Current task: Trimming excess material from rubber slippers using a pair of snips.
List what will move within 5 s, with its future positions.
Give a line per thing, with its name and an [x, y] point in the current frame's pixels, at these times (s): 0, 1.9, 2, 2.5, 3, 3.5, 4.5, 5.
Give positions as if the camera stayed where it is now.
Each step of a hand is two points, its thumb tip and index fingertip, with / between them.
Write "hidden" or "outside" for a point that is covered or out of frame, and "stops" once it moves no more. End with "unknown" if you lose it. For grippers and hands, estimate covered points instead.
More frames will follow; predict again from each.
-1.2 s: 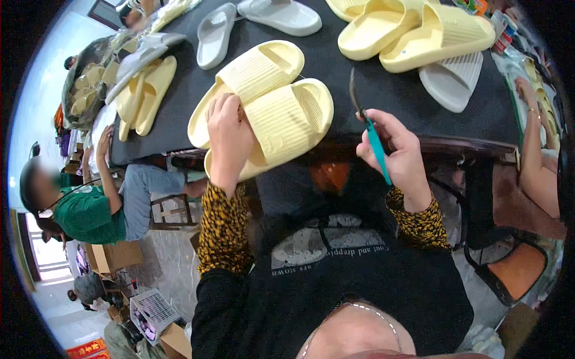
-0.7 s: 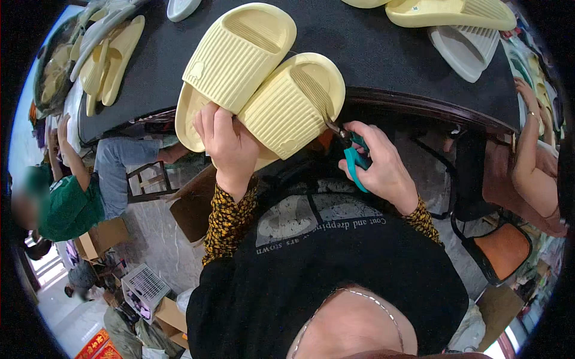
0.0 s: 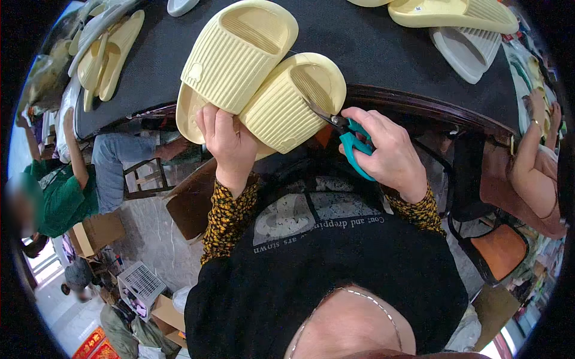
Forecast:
teal-handled snips: [344, 131] [345, 115] [344, 114] [344, 116] [373, 92] [371, 97] [453, 106] [494, 66]
pair of yellow ribbed slippers: [261, 83] [268, 97] [268, 96] [269, 100] [267, 95] [276, 98] [363, 65] [427, 11]
left hand: [246, 109]/[234, 94] [268, 134]/[271, 119] [268, 134]/[271, 119] [267, 137]/[271, 121] [254, 137]/[256, 119] [265, 135]/[265, 119] [342, 65]/[342, 55] [417, 7]/[420, 3]
right hand: [348, 147]/[348, 114] [348, 127]/[347, 97] [348, 127]/[347, 97] [349, 129]/[348, 99] [373, 113]/[381, 79] [358, 116]/[367, 80] [438, 113]/[455, 91] [488, 65]/[501, 55]

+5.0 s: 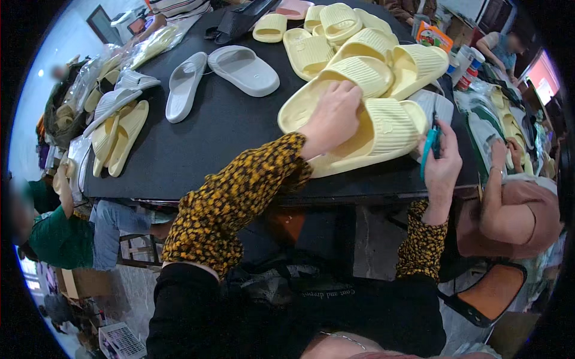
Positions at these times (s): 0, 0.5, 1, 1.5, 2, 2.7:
teal-handled snips: [432, 137] [444, 140] [432, 139] stops
pair of yellow ribbed slippers: [355, 117] [394, 72] [400, 73] [392, 70] stops
single yellow ribbed slipper: [307, 54] [307, 54] [307, 54] [307, 54] [303, 49] [325, 54]
left hand: [354, 109]/[357, 104] [397, 76]/[395, 70] [395, 75]/[391, 70] [333, 55]/[332, 50] [305, 19]/[305, 19] [324, 37]/[316, 42]

